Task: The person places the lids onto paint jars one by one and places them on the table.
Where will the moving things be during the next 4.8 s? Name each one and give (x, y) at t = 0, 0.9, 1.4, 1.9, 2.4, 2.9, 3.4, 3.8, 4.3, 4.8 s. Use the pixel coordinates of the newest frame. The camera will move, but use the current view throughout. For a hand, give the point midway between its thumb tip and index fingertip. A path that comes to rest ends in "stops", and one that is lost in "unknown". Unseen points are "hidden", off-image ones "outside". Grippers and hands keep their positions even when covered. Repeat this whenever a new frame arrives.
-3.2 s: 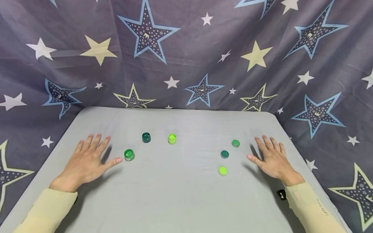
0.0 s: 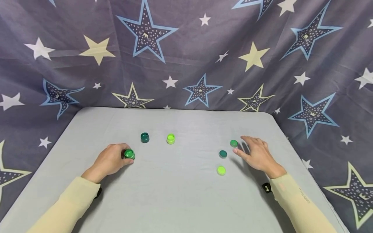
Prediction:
green paint jar: (129, 155) (140, 156) (145, 162) (150, 164) (153, 164) (156, 165) (160, 165) (162, 166) (162, 168) (164, 169)
green jar lid: (234, 143) (234, 143) (234, 143) (235, 144) (235, 144) (235, 144) (235, 143) (231, 145) (226, 147) (222, 150)
left hand: (129, 157) (139, 159) (144, 166) (148, 167) (150, 167) (154, 168) (157, 169) (159, 170) (160, 171) (161, 172)
right hand: (233, 142) (229, 140) (229, 142) (227, 143) (228, 144) (229, 144) (228, 143) (224, 144) (220, 147) (215, 150)

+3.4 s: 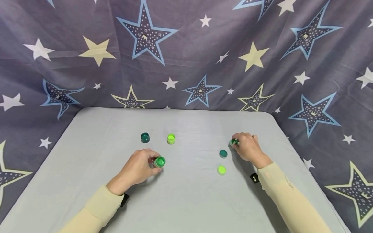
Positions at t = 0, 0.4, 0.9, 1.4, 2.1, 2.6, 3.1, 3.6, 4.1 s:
green paint jar: (160, 162) (162, 163) (162, 165) (164, 166) (165, 166) (168, 168) (171, 171) (174, 172) (176, 173)
green jar lid: (234, 142) (230, 143) (226, 145) (221, 148) (215, 151) (211, 155) (206, 159) (201, 163) (196, 167)
left hand: (157, 165) (159, 166) (160, 168) (161, 169) (163, 169) (165, 171) (169, 174) (171, 175) (173, 176)
right hand: (227, 142) (223, 143) (219, 145) (214, 148) (209, 152) (204, 156) (200, 160) (195, 164) (190, 168)

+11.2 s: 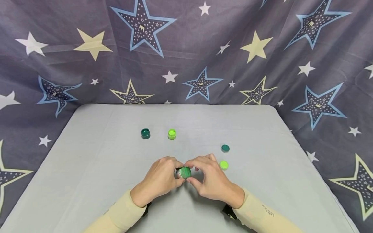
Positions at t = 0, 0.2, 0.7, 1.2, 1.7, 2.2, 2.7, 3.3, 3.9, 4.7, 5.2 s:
right hand: (181, 173) (181, 173) (181, 174) (182, 174) (184, 174) (182, 173) (181, 174) (182, 174) (182, 174) (183, 173) (186, 165)

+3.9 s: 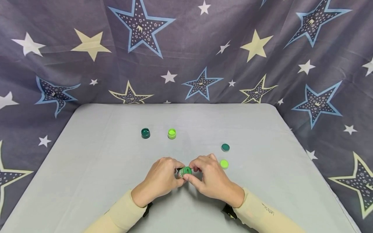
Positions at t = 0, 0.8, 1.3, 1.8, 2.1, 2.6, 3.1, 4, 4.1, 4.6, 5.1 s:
green paint jar: (181, 173) (182, 174) (181, 172) (178, 167) (173, 165) (161, 163) (149, 161) (134, 156) stops
green jar lid: (186, 171) (187, 171) (186, 170) (182, 165) (176, 163) (163, 160) (150, 157) (135, 152) stops
left hand: (181, 175) (182, 175) (181, 173) (176, 169) (171, 166) (160, 165) (147, 160) (132, 156) (131, 155) (130, 156) (135, 147)
right hand: (182, 173) (183, 172) (186, 164) (187, 159) (191, 159) (199, 157) (206, 154) (215, 151) (215, 151) (217, 150) (218, 149)

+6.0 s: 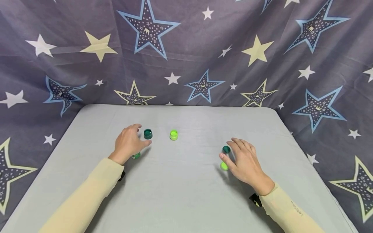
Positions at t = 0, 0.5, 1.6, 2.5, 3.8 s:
dark teal paint jar: (148, 134) (148, 134) (149, 133) (155, 138) (162, 151)
left hand: (142, 134) (143, 132) (145, 135) (152, 140) (159, 154)

